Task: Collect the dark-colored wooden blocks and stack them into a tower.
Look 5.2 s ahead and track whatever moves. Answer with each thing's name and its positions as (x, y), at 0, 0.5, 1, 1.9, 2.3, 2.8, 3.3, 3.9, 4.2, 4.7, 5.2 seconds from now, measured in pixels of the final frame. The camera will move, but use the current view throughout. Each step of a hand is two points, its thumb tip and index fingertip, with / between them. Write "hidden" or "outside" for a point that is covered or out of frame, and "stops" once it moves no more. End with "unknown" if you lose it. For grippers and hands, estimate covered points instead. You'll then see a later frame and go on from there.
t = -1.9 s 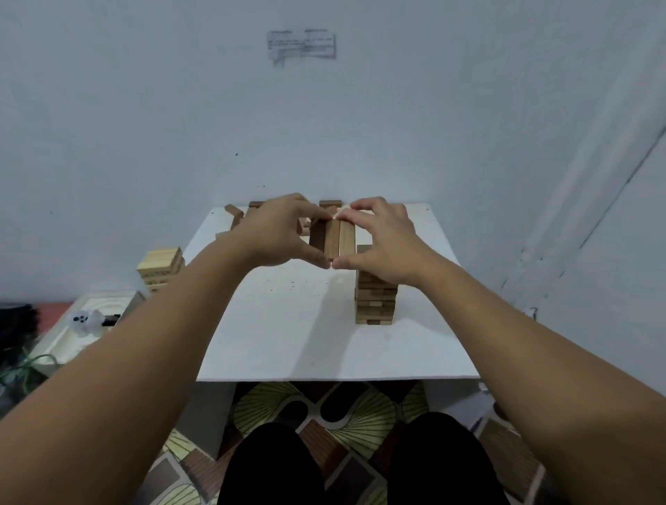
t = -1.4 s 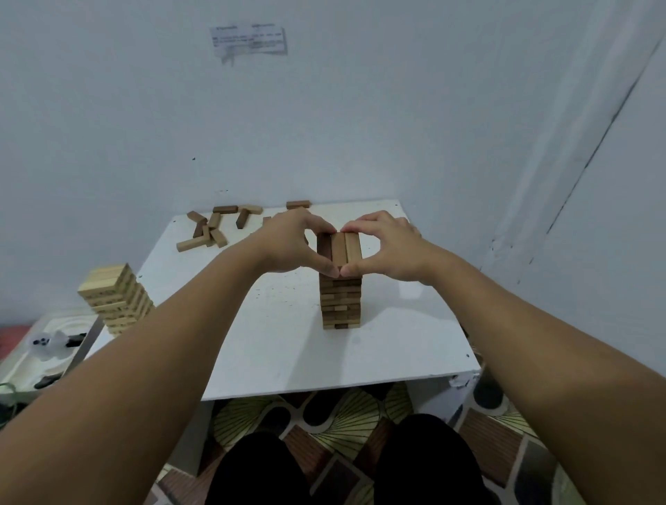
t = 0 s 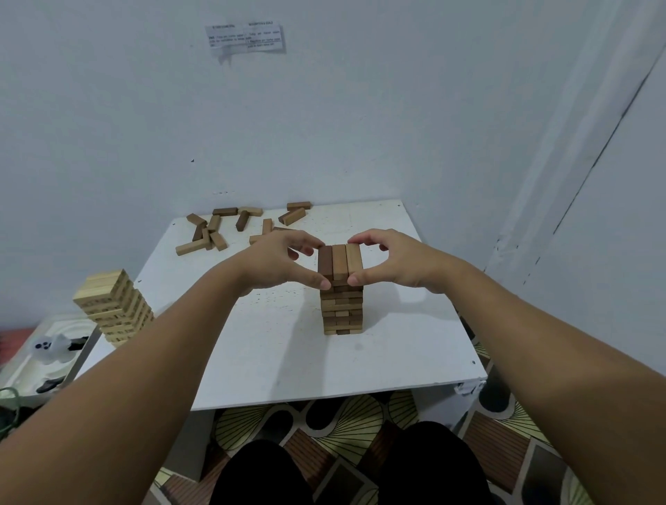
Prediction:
tan wooden block: (219, 241) (219, 241) (219, 241) (219, 241) (219, 241) (219, 241) (216, 239) (230, 249) (231, 250) (233, 252) (236, 254)
brown wooden block: (256, 239) (256, 239) (256, 239) (256, 239) (256, 239) (256, 239) (257, 237) (243, 247) (236, 247) (237, 250) (239, 255)
dark brown wooden block: hidden hidden (284, 232) (284, 232) (284, 232) (284, 232) (284, 232) (284, 232) (284, 232) (266, 242) (252, 255)
left hand: (329, 284)/(326, 245) (334, 280)/(332, 244) (335, 280)/(336, 245) (270, 257)/(262, 254) (217, 291)/(216, 284) (222, 265)/(213, 249) (224, 258)/(213, 240) (230, 259)/(231, 260) (242, 261)/(241, 247) (242, 263)/(241, 253) (249, 266)/(243, 256)
right hand: (349, 278)/(348, 239) (345, 278)/(346, 241) (345, 278)/(344, 243) (319, 212)/(312, 205) (242, 280)/(238, 266) (253, 268)/(252, 250) (255, 252)/(263, 230) (247, 247)/(251, 246) (252, 244)/(250, 239) (271, 251)/(268, 240) (253, 251)/(257, 245)

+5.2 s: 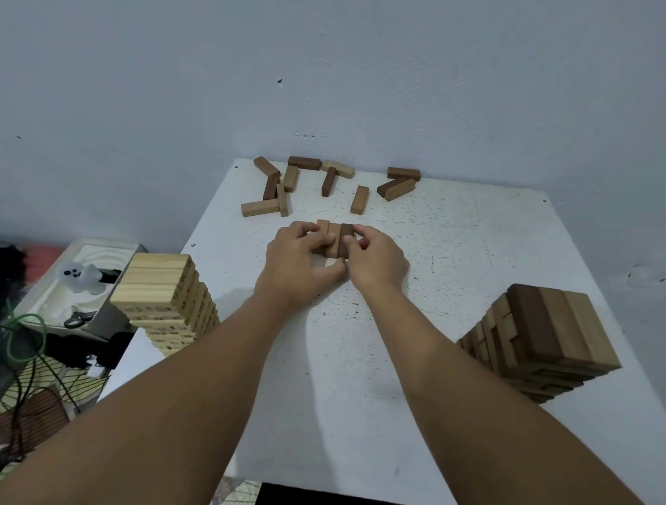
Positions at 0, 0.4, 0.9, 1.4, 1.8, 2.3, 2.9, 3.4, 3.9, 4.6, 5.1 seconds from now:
tan wooden block: (322, 231) (325, 244) (343, 309) (346, 337) (353, 333) (352, 334) (350, 331) (340, 342) (355, 255) (603, 289) (617, 304)
brown wooden block: (333, 238) (334, 252) (348, 320) (348, 349) (352, 346) (352, 348) (350, 345) (339, 356) (354, 275) (592, 306) (605, 319)
dark brown wooden block: (347, 238) (344, 258) (350, 335) (353, 366) (354, 365) (353, 366) (352, 362) (339, 376) (356, 303) (591, 330) (603, 341)
left hand: (347, 259)/(336, 238) (349, 273)/(327, 281) (343, 357)/(338, 342) (351, 395)/(343, 324) (342, 388)/(338, 329) (340, 386)/(334, 345) (341, 380)/(328, 317) (325, 390)/(327, 340) (329, 319)/(336, 252) (555, 342)/(555, 270) (562, 349)/(564, 283)
right hand: (351, 234)/(353, 225) (352, 257)/(356, 250) (364, 332)/(365, 319) (369, 367)/(373, 331) (379, 368)/(375, 321) (367, 369)/(381, 316) (370, 369)/(375, 321) (358, 379)/(355, 319) (381, 308)/(376, 235) (606, 350)/(597, 267) (612, 362)/(609, 287)

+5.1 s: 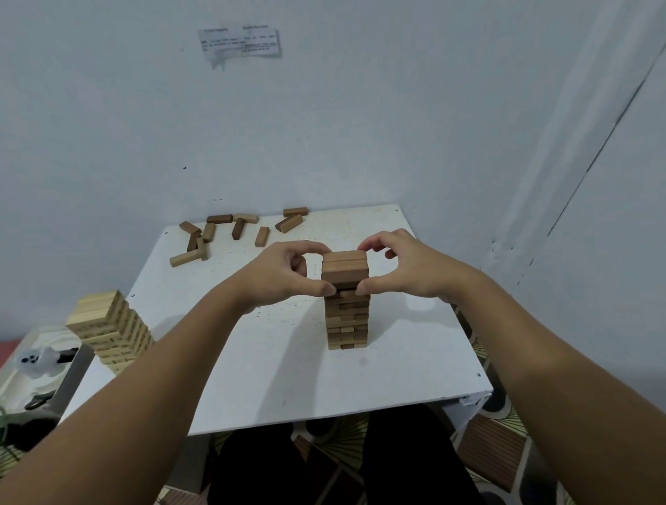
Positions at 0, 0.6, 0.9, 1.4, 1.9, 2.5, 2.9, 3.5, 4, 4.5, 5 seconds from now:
left hand: (333, 287)/(334, 253) (327, 292)/(321, 249) (327, 292)/(323, 252) (324, 292)/(319, 250) (313, 268)/(304, 253) (301, 255)/(319, 240) (307, 262)/(323, 243) (307, 285)/(314, 261) (322, 286)/(321, 265) (325, 288)/(324, 263) (306, 286)/(302, 263)
right hand: (357, 286)/(358, 250) (358, 286)/(358, 244) (359, 284)/(358, 249) (361, 283)/(361, 243) (380, 256)/(373, 241) (379, 254)/(363, 241) (375, 256)/(359, 243) (382, 262)/(369, 246) (376, 260)/(363, 245) (377, 261)/(359, 247) (377, 249)/(367, 235)

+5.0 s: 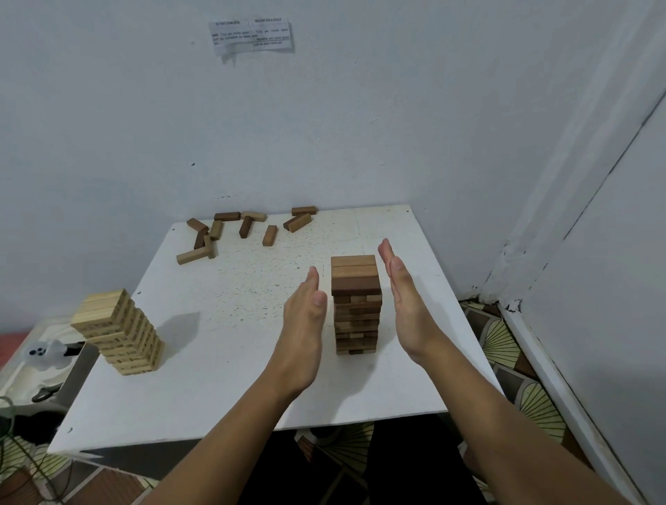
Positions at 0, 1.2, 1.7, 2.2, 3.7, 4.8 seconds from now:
light brown wooden block: (191, 255) (191, 255) (194, 259) (204, 257) (235, 350) (243, 349)
pale wooden block: (209, 246) (209, 246) (212, 246) (216, 247) (250, 342) (257, 346)
reddish brown wooden block: (270, 235) (270, 235) (269, 232) (257, 246) (264, 323) (271, 341)
left hand: (318, 292)/(312, 265) (220, 269)/(204, 252) (219, 261)/(202, 249) (225, 255)/(225, 256) (248, 363)/(246, 331) (255, 364)/(247, 345)
right hand: (392, 254)/(379, 238) (258, 270)/(254, 251) (262, 263)/(263, 233) (260, 265)/(253, 247) (270, 350)/(252, 320) (274, 353)/(274, 322)

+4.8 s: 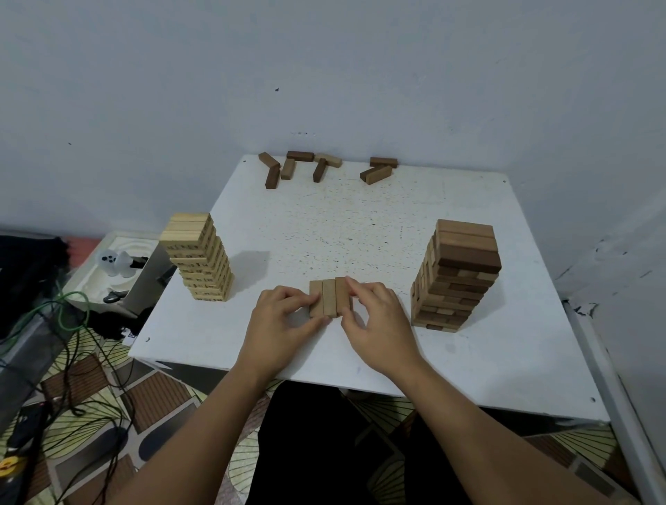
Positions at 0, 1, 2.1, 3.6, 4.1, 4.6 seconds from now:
light brown wooden block: (316, 298) (317, 298) (314, 298) (455, 220) (456, 230) (457, 232)
pale wooden block: (329, 298) (330, 298) (327, 298) (474, 223) (476, 234) (477, 235)
reddish brown wooden block: (342, 296) (344, 299) (341, 299) (494, 225) (495, 236) (497, 238)
left hand: (327, 316)/(319, 295) (346, 327)/(319, 299) (327, 322)/(324, 284) (471, 253)/(471, 202) (472, 258)/(473, 212) (463, 272)/(462, 207)
right hand: (346, 309)/(349, 277) (356, 299)/(352, 273) (334, 317)/(331, 274) (481, 249)/(476, 197) (481, 261)/(478, 212) (484, 267)/(486, 208)

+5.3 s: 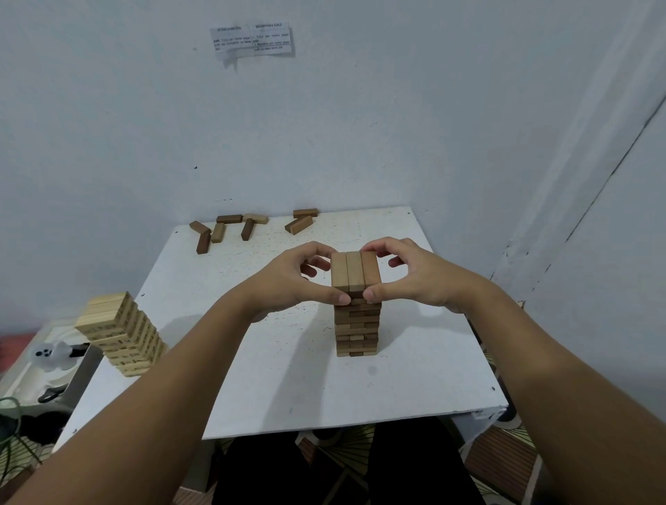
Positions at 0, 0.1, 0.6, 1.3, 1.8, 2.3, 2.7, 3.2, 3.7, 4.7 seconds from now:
dark brown wooden block: (203, 243) (203, 243) (203, 243) (203, 243) (203, 243) (206, 244) (215, 247) (211, 249) (214, 251) (233, 318)
dark brown wooden block: (248, 229) (248, 229) (248, 229) (248, 229) (248, 229) (247, 225) (232, 240) hidden hidden hidden
tan wooden block: (218, 232) (218, 232) (218, 232) (218, 232) (218, 232) (218, 232) (218, 232) (218, 233) (235, 247) (248, 319)
left hand: (349, 299)/(341, 258) (349, 299)/(341, 258) (310, 283)/(303, 234) (227, 296)/(228, 285) (215, 263)/(203, 242) (217, 262)/(210, 250) (216, 256)/(207, 247) (220, 261)/(196, 242) (218, 263)/(214, 243) (235, 326)/(237, 312)
right hand: (363, 293)/(360, 251) (363, 294)/(359, 252) (367, 204)/(354, 209) (242, 286)/(237, 275) (262, 257)/(256, 237) (250, 249)/(237, 224) (238, 241)/(237, 237) (231, 239)/(213, 226) (245, 256)/(231, 246) (262, 336)/(243, 323)

